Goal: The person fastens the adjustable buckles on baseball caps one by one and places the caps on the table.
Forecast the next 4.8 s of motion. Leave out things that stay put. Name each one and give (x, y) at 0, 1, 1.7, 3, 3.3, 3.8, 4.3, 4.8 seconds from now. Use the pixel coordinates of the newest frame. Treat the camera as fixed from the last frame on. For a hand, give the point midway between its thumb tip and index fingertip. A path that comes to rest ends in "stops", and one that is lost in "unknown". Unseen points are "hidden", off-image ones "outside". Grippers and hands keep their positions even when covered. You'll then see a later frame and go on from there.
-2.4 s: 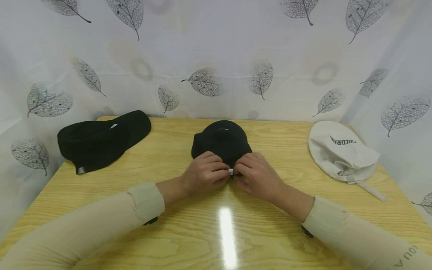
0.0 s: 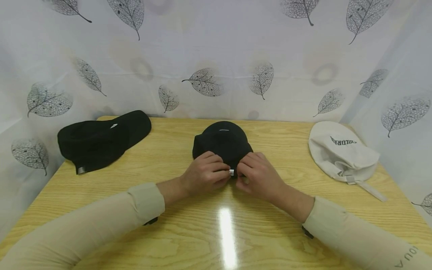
navy baseball cap: (223, 145) (223, 146) (224, 146) (225, 147) (225, 147) (225, 147) (229, 148) (233, 148)
left hand: (230, 174) (229, 172) (228, 169) (228, 173) (230, 173) (230, 174) (227, 173) (218, 170)
right hand: (240, 176) (245, 175) (247, 173) (231, 177) (232, 177) (234, 175) (238, 175) (239, 176)

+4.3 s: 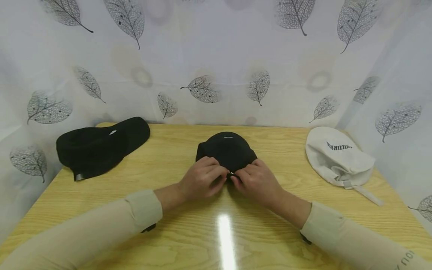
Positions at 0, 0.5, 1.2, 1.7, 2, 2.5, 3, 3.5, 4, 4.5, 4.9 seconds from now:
navy baseball cap: (227, 152) (231, 152) (242, 153) (257, 151) (270, 150) (289, 151) (296, 150) (299, 151) stops
left hand: (226, 177) (216, 175) (176, 170) (156, 168) (140, 165) (113, 161) (99, 164) (96, 164) (104, 166) (110, 167) (106, 163)
right hand: (236, 179) (238, 181) (250, 179) (264, 176) (276, 174) (296, 173) (304, 171) (306, 170) (302, 173) (297, 171) (294, 172)

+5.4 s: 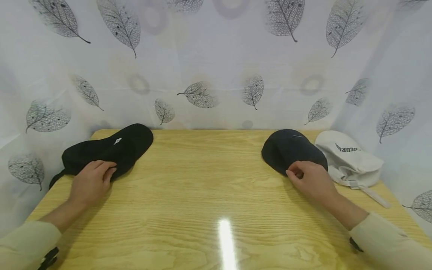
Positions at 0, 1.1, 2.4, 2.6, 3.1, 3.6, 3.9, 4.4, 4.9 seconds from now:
black baseball cap with white R: (109, 154) (127, 155) (172, 158) (177, 159) (186, 159) (191, 159) (194, 159) (201, 160) (206, 161)
left hand: (114, 169) (137, 174) (183, 178) (189, 178) (196, 179) (202, 181) (205, 181) (212, 183) (217, 185)
right hand: (288, 174) (277, 176) (262, 177) (258, 177) (249, 178) (240, 178) (234, 178) (225, 178) (222, 180)

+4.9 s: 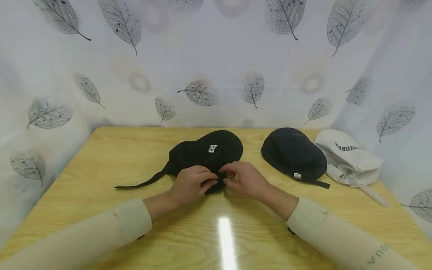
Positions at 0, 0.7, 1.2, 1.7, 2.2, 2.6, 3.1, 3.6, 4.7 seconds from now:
black baseball cap with white R: (206, 159) (207, 159) (211, 158) (216, 158) (216, 159) (216, 158) (217, 158) stops
left hand: (217, 182) (208, 184) (182, 183) (167, 187) (172, 194) (185, 199) (198, 194) (196, 190) (195, 180)
right hand: (222, 178) (225, 177) (234, 174) (243, 170) (239, 175) (231, 191) (229, 196) (227, 195) (231, 189)

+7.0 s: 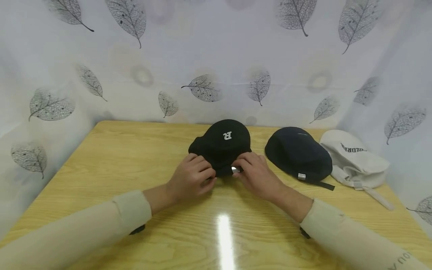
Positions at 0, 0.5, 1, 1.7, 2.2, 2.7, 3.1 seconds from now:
left hand: (214, 177) (220, 174) (219, 174) (220, 175) (224, 176) stops

